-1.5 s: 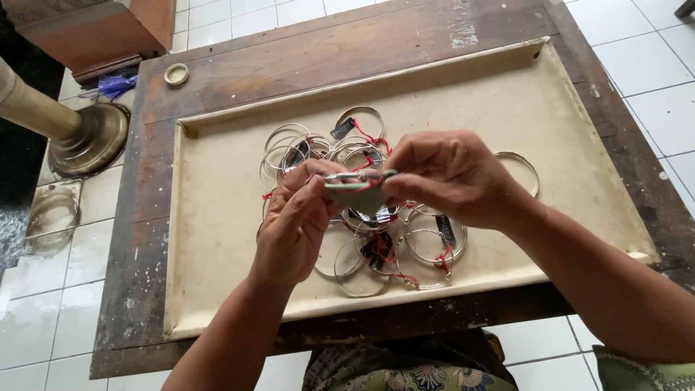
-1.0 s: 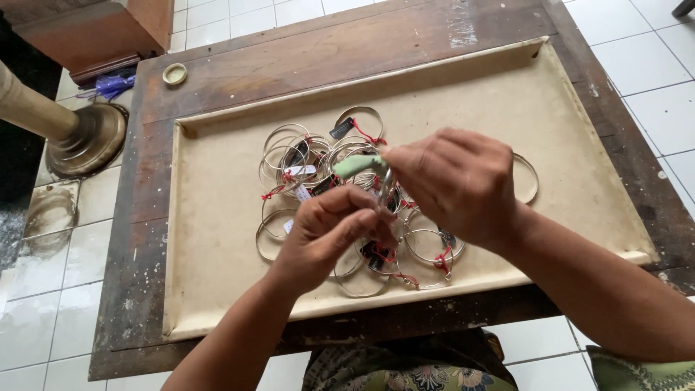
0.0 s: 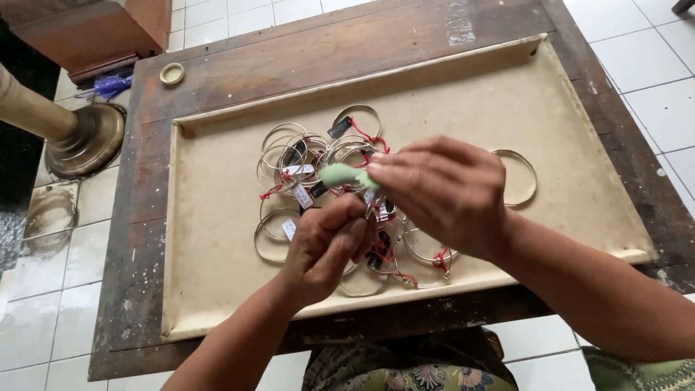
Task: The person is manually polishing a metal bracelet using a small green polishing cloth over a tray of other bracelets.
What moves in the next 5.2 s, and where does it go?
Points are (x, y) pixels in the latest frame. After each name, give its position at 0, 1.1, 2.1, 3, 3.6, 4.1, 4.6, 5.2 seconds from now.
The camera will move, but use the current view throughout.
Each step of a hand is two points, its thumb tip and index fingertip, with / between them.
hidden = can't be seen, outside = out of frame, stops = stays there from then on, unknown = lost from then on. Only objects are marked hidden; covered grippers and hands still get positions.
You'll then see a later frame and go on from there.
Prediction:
small green polishing cloth: (345, 176) (355, 166) (348, 163) (342, 169) (340, 179) (353, 160) (345, 167) (341, 174)
left hand: (363, 224)/(363, 244) (379, 217)/(377, 230) (363, 208)/(382, 210) (365, 216)/(371, 237) (374, 220)/(376, 239) (387, 224)/(394, 201) (366, 212)/(372, 228) (371, 214)/(374, 233)
right hand: (371, 187)/(369, 172) (376, 165)/(378, 155) (375, 170)/(371, 163) (372, 195)/(361, 178) (364, 201)/(355, 188) (377, 159)/(373, 148) (369, 186)/(364, 171) (377, 208)/(354, 187)

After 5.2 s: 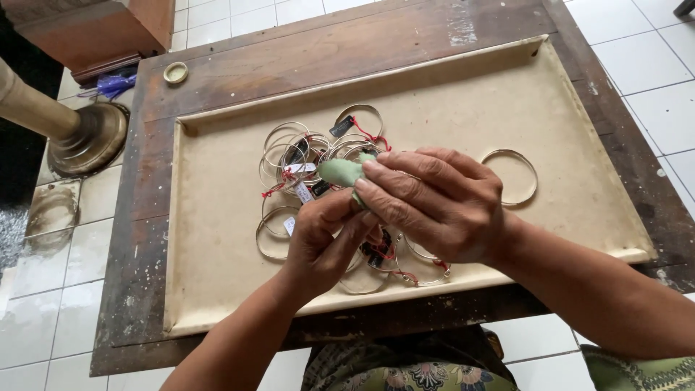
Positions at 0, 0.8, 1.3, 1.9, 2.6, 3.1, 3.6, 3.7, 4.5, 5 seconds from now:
silver bangle bracelet: (369, 209) (369, 203) (372, 211) (388, 220) (383, 217) (386, 225) (382, 211) (379, 201) (381, 192) (370, 202)
small green polishing cloth: (343, 173) (347, 170) (381, 206) (415, 243) (414, 249) (402, 269) (396, 232) (385, 219) (366, 174) (358, 172)
left hand: (373, 213)/(375, 232) (363, 209)/(378, 215) (347, 216)/(359, 227) (366, 234)/(373, 248) (346, 228)/(359, 245) (392, 237)/(387, 245) (362, 218)/(372, 229) (362, 213)/(369, 225) (381, 227)/(382, 225) (365, 218)/(379, 222)
right hand: (379, 207)/(356, 186) (376, 199)/(362, 182) (415, 212)/(396, 204) (432, 216)/(415, 215) (429, 221)/(414, 222) (402, 256)/(390, 246) (415, 217)/(399, 210) (404, 206)/(394, 195) (373, 168)/(374, 156) (374, 200)/(359, 179)

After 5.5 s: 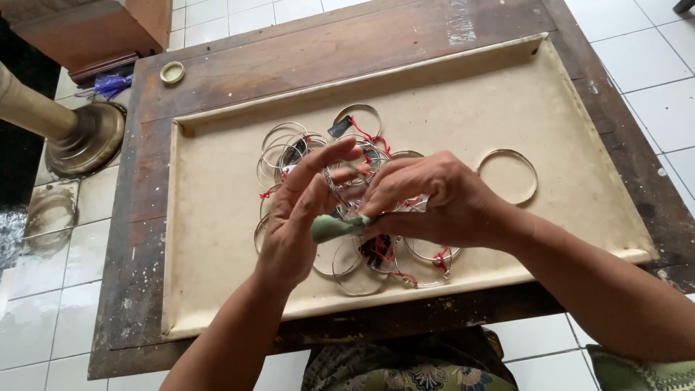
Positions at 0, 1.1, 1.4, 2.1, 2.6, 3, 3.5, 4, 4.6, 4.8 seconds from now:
small green polishing cloth: (337, 227) (330, 239) (338, 250) (340, 251) (344, 254) (345, 249) (341, 253) (349, 254) (360, 232) (369, 237)
left hand: (319, 181)/(348, 146) (319, 186)/(331, 151) (347, 211)/(350, 182) (352, 215)/(337, 162) (361, 215)/(352, 167) (312, 178)/(351, 142) (326, 195)/(343, 151) (335, 188)/(341, 159) (336, 194)/(337, 164) (303, 167)/(345, 148)
right hand: (368, 233)/(359, 219) (355, 230)/(349, 218) (351, 232)/(353, 223) (354, 234)/(345, 229) (355, 231)/(356, 230) (370, 230)/(359, 223) (362, 240)/(355, 226) (363, 225)/(355, 216) (356, 230)/(348, 215) (362, 236)/(351, 219)

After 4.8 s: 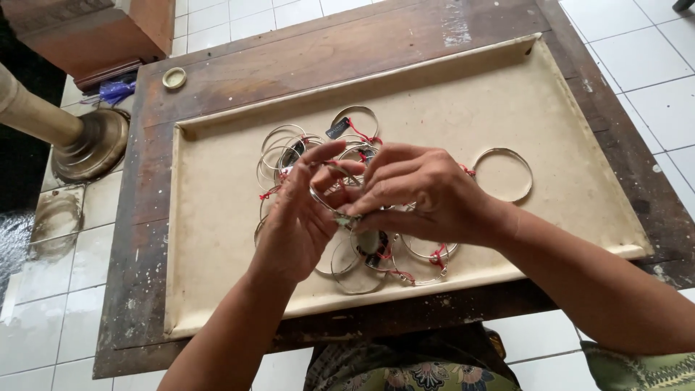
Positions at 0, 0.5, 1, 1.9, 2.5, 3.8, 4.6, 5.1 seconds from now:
silver bangle bracelet: (336, 189) (339, 193) (371, 189) (363, 187) (370, 187) (364, 199) (382, 180) (371, 191)
small green polishing cloth: (364, 234) (376, 223) (390, 193) (342, 162) (352, 160) (346, 166) (356, 159) (350, 159)
left hand: (299, 167)/(341, 148) (315, 179)/(330, 184) (360, 212)/(367, 208) (361, 210)/(361, 201) (363, 212)/(372, 227) (360, 210)/(373, 222) (378, 216)/(385, 220) (356, 219)/(371, 206)
right hand: (356, 233)/(346, 217) (362, 216)/(352, 201) (375, 164)/(366, 154) (377, 173)/(359, 155) (379, 161)/(369, 148) (366, 197)/(354, 175) (385, 156)/(371, 144) (376, 170)/(366, 157)

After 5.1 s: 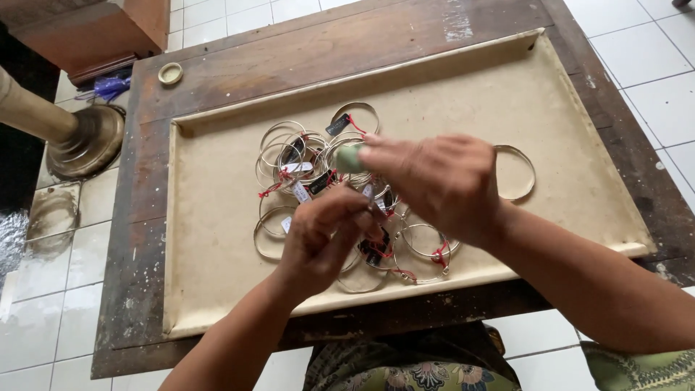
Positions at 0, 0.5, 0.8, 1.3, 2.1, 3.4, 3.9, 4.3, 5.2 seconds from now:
silver bangle bracelet: (371, 191) (365, 190) (384, 189) (363, 202) (364, 207) (381, 185) (372, 193) (373, 198) (368, 202)
small green polishing cloth: (350, 159) (352, 159) (355, 158) (346, 171) (346, 178) (354, 160) (352, 161) (347, 170) (344, 176)
left hand: (357, 219)/(372, 206) (357, 210)/(372, 211) (376, 230)/(381, 247) (362, 211)/(370, 227) (362, 213)/(372, 230) (381, 224)/(388, 222) (376, 222)/(381, 224) (375, 215)/(373, 222) (366, 210)/(365, 224)
right hand: (377, 169)/(367, 156) (372, 177)/(360, 163) (383, 160)/(370, 147) (365, 201)/(348, 188) (367, 205)/(352, 193) (378, 160)/(365, 145) (381, 174)/(370, 159) (373, 186)/(359, 169) (366, 195)/(353, 179)

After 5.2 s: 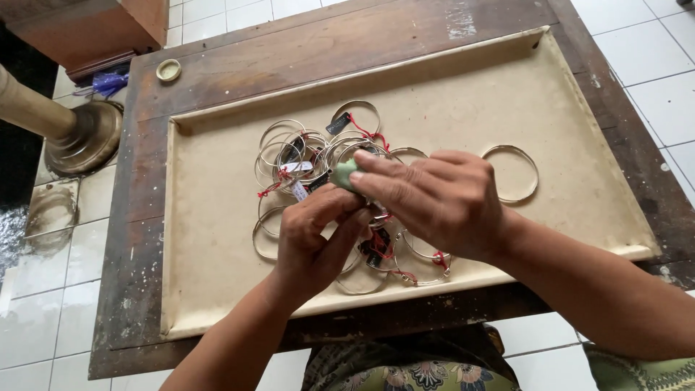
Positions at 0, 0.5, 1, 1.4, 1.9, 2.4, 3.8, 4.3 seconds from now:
silver bangle bracelet: (369, 202) (379, 184) (374, 216) (385, 198) (368, 207) (367, 193) (365, 202) (382, 185)
small green polishing cloth: (345, 175) (344, 160) (347, 183) (348, 175) (346, 173) (349, 164) (345, 170) (358, 150)
left hand: (368, 210)/(366, 224) (377, 222)/(382, 221) (384, 241)/(386, 252) (386, 241)/(399, 235) (363, 215)/(378, 231) (364, 216)/(379, 224) (361, 207)/(366, 233) (378, 226)/(391, 222)
right hand: (367, 195)/(355, 179) (380, 174)/(353, 146) (359, 212)/(349, 193) (378, 170)/(362, 162) (366, 207)/(354, 186) (376, 179)/(366, 166) (372, 208)/(352, 186) (389, 150)/(374, 141)

